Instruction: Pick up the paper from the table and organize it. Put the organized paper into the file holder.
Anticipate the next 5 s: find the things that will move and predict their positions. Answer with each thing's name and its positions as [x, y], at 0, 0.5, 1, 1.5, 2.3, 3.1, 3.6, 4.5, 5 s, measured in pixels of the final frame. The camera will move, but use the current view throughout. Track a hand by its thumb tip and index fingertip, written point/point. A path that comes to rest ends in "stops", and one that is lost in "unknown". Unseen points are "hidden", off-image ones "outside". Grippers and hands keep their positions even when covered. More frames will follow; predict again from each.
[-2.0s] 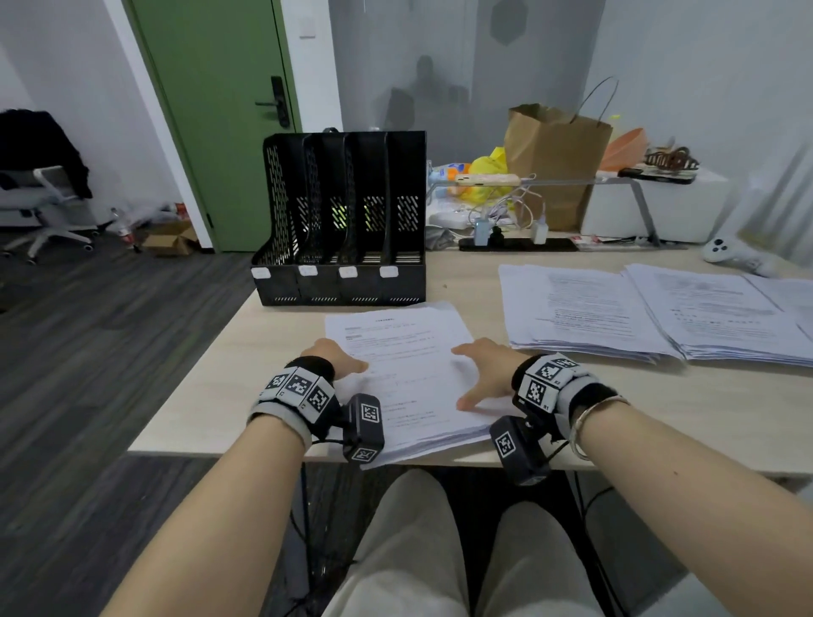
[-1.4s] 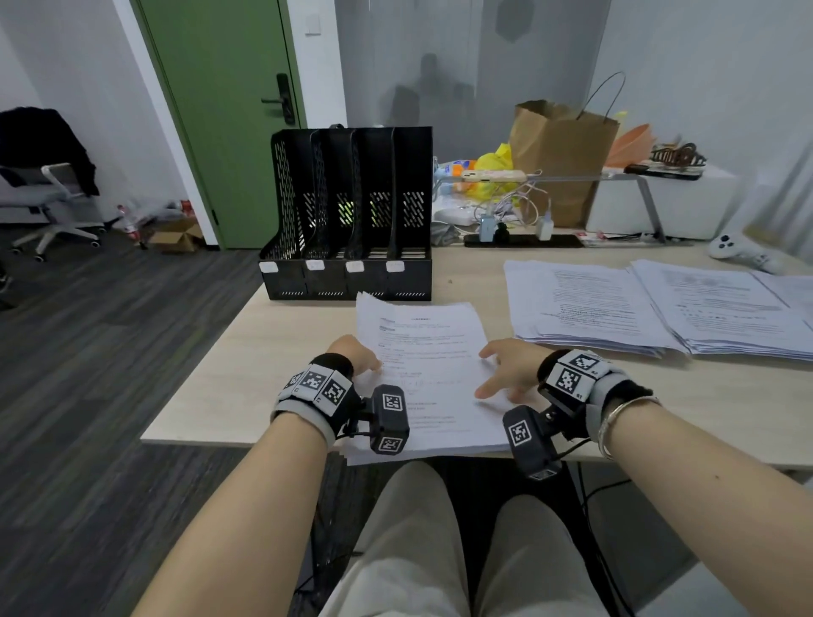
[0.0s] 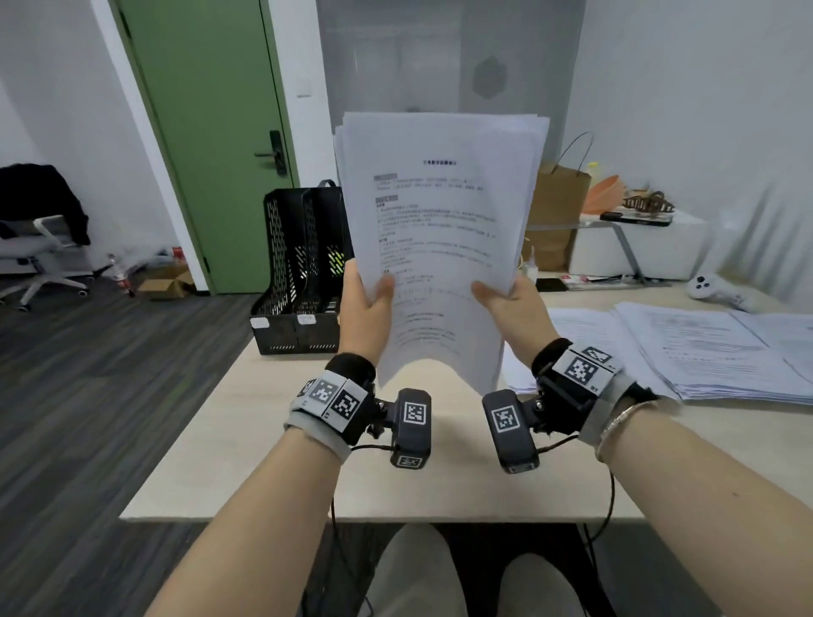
stack of printed paper: [438, 248] [453, 285] [457, 300] [462, 302] [474, 311] [466, 330] [447, 352] [451, 347] [449, 308]
left hand: [393, 275]/[385, 264] [404, 258]/[395, 257] [405, 255]/[395, 259] [419, 302]/[410, 298] [408, 289]/[412, 296] [401, 264]/[399, 276] [426, 285]/[416, 293] [476, 283]/[463, 289] [398, 265]/[397, 277]
right hand: [470, 286]/[466, 275] [489, 271]/[483, 259] [490, 283]/[484, 270] [499, 328]/[489, 315] [510, 317]/[506, 304] [534, 318]/[530, 316] [501, 347]/[500, 340] [513, 349]/[509, 339] [543, 320]/[580, 298]

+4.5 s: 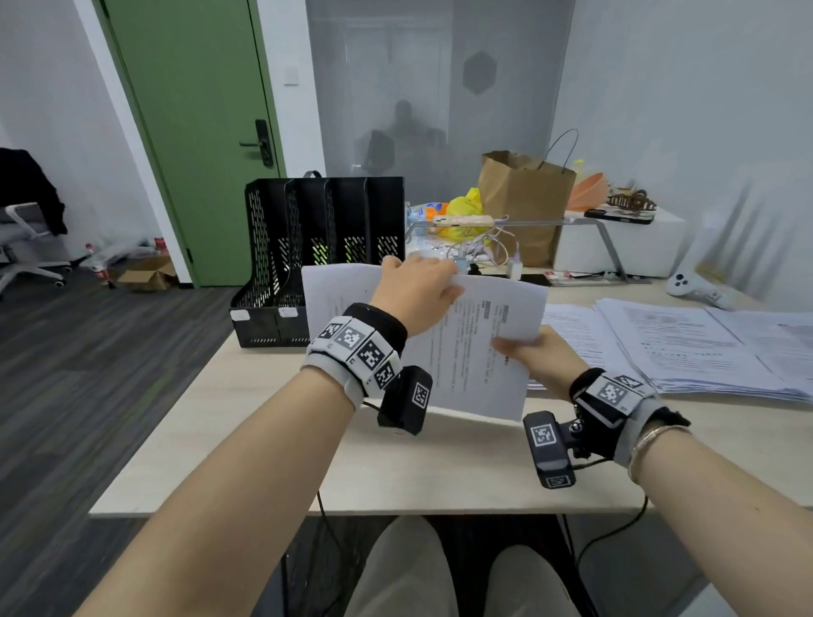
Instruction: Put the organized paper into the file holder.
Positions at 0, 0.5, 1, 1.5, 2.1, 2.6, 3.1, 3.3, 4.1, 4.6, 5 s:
stack of printed paper: [432, 341] [429, 302] [432, 271] [432, 288] [430, 302] [439, 303] [464, 302] [473, 311] [420, 287] [379, 245] [357, 245]
left hand: [456, 277]/[444, 283] [379, 258]/[377, 270] [373, 287]/[369, 290] [384, 287]/[373, 282] [391, 302]/[376, 304] [407, 309]/[381, 305] [416, 291]/[426, 298] [434, 301]/[436, 309] [388, 288]/[395, 306] [371, 266]/[374, 274] [344, 263]/[355, 258]
right hand: [493, 343]/[489, 333] [523, 315]/[560, 294] [468, 304]/[459, 291] [470, 301]/[462, 301] [465, 327]/[459, 320] [468, 325]/[463, 322] [507, 314]/[500, 303] [514, 316]/[508, 308] [462, 297]/[494, 267] [431, 318]/[445, 284] [417, 311]/[430, 282]

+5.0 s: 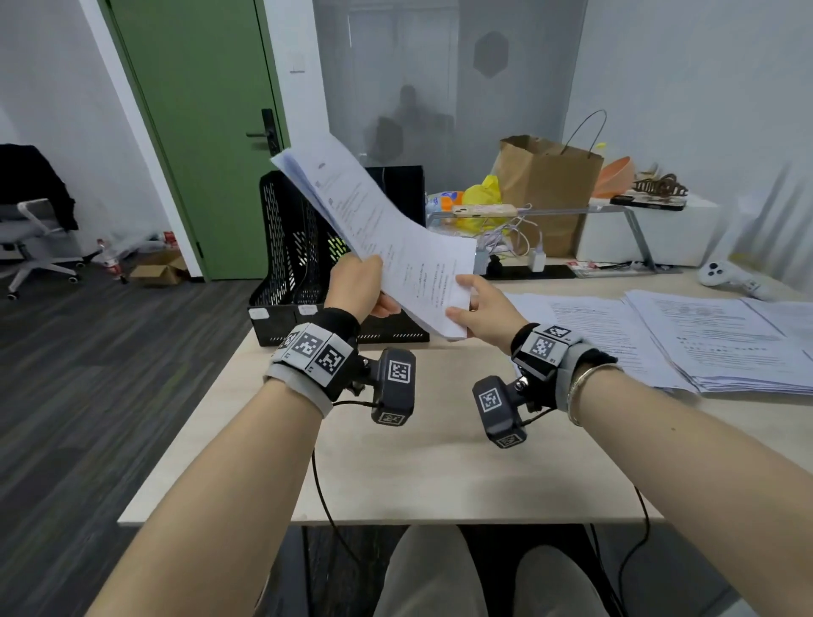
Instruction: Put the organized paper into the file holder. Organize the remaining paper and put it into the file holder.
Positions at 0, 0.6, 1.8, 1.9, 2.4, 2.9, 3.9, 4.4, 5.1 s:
stack of printed paper: [385, 242] [298, 211] [291, 208] [291, 217] [293, 242] [299, 227] [293, 256] stops
stack of printed paper: [589, 331] [589, 331] [589, 331] [589, 331] [589, 331] [589, 331] [589, 331] [571, 345] [531, 365]
left hand: [371, 261]/[383, 255] [288, 229]/[303, 240] [264, 230]/[263, 234] [268, 239]/[267, 241] [278, 274]/[275, 273] [310, 242]/[292, 211] [557, 336]/[541, 309] [568, 375]/[556, 356] [515, 409]/[503, 381]
right hand: [447, 310]/[458, 278] [344, 304]/[343, 286] [297, 304]/[289, 279] [299, 302]/[290, 279] [307, 309]/[311, 291] [346, 290]/[332, 270] [604, 358]/[610, 340] [618, 394]/[627, 369] [601, 385]/[615, 388]

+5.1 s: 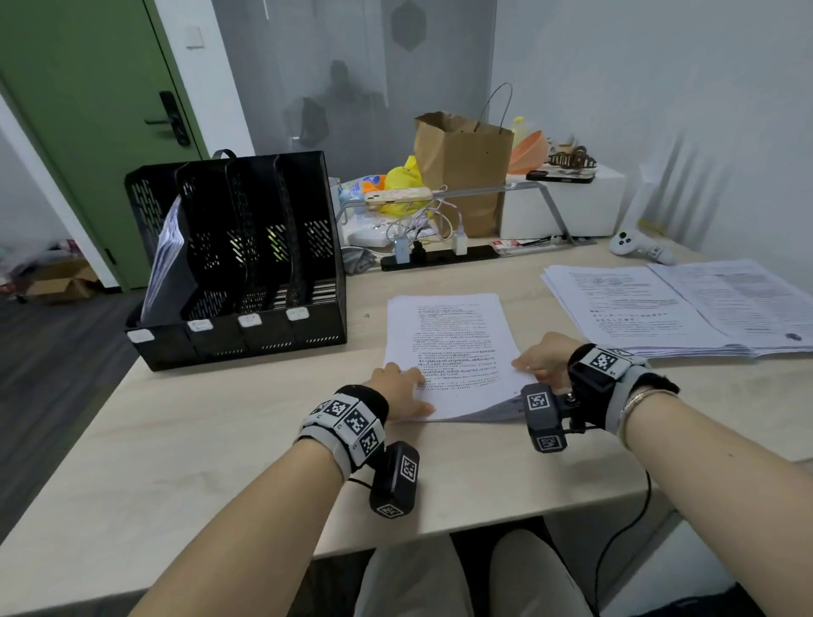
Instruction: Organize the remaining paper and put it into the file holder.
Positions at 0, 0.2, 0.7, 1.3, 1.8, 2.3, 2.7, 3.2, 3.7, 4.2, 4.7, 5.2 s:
stack of printed paper: [453, 354] [449, 358] [457, 296] [467, 268] [462, 245] [459, 274] [457, 278] [466, 277] [448, 229] [461, 316] [472, 327] [466, 322]
left hand: [431, 406]/[421, 377] [423, 414]/[417, 386] [421, 330]/[388, 310] [413, 288]/[407, 270] [391, 237]/[384, 225] [405, 251]/[399, 245] [393, 210]/[382, 209] [412, 276]/[403, 268] [394, 194]/[387, 203] [473, 241]/[472, 242] [456, 241]/[450, 250] [454, 257]/[445, 263]
right hand: [517, 369]/[529, 371] [504, 374]/[505, 371] [537, 325]/[527, 303] [507, 317]/[501, 298] [500, 265]/[498, 258] [500, 259]/[490, 250] [499, 234]/[496, 218] [508, 283]/[501, 265] [553, 258]/[561, 241] [524, 306]/[525, 298] [550, 304]/[549, 297] [551, 305]/[554, 292]

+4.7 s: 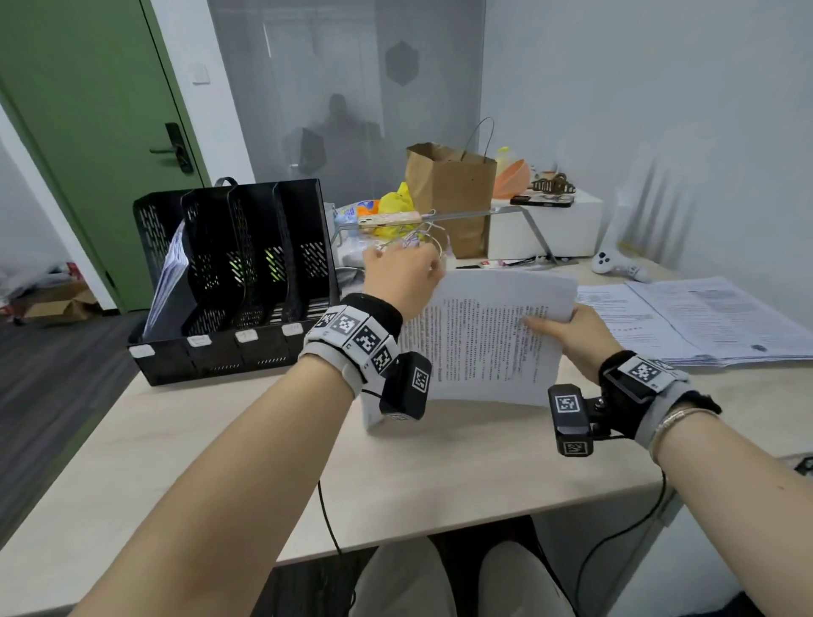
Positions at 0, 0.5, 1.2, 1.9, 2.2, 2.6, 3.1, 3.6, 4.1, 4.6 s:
stack of printed paper: [457, 341] [453, 337] [443, 251] [446, 295] [445, 297] [445, 280] [447, 294] [421, 301] [375, 305] [369, 301]
left hand: [437, 259]/[432, 267] [435, 274]/[428, 280] [394, 261]/[386, 259] [392, 261]/[392, 271] [390, 262]/[384, 267] [390, 269]/[381, 273] [407, 292]/[385, 289] [386, 289]/[385, 286] [362, 324]/[365, 342] [342, 319]/[346, 341]
right hand: [525, 317]/[524, 311] [526, 317]/[530, 306] [474, 268]/[470, 254] [478, 315]/[470, 304] [477, 302]/[471, 286] [482, 300]/[477, 289] [482, 311]/[476, 305] [466, 296]/[462, 292] [418, 290]/[412, 283] [420, 279]/[415, 277]

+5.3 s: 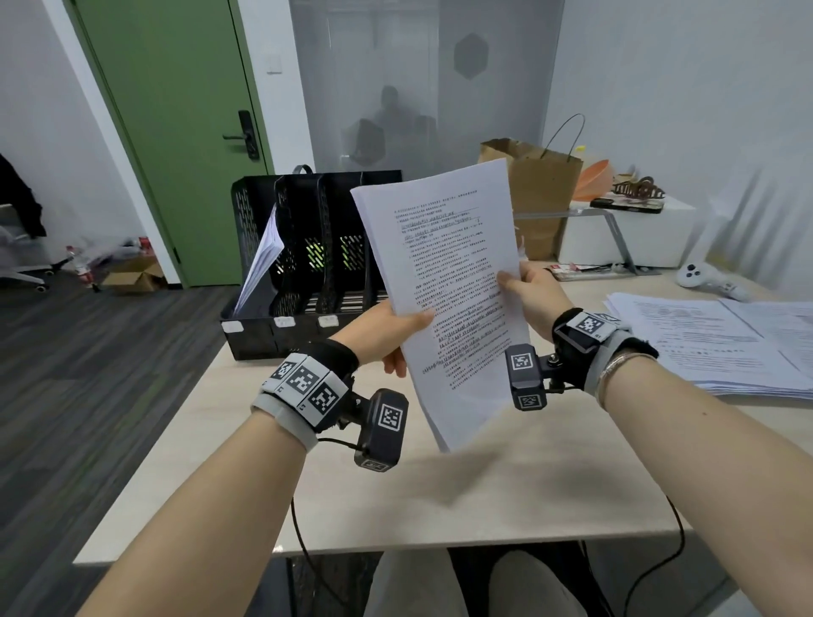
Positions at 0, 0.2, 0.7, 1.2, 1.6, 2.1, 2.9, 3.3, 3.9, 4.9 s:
stack of printed paper: [450, 295] [438, 291] [312, 238] [266, 204] [291, 191] [324, 232] [311, 266] [311, 266] hidden hidden
left hand: [433, 309]/[431, 335] [408, 302]/[411, 323] [299, 252]/[317, 270] [255, 218]/[261, 236] [281, 228]/[277, 236] [315, 271]/[309, 281] [435, 264]/[426, 241] [573, 303]/[564, 289] [748, 393]/[727, 354] [732, 392]/[757, 383]
right hand: [497, 274]/[488, 270] [483, 272]/[480, 263] [346, 306]/[356, 285] [309, 311]/[314, 281] [298, 309]/[300, 286] [334, 296]/[331, 273] [461, 291]/[455, 269] [612, 313]/[603, 295] outside outside

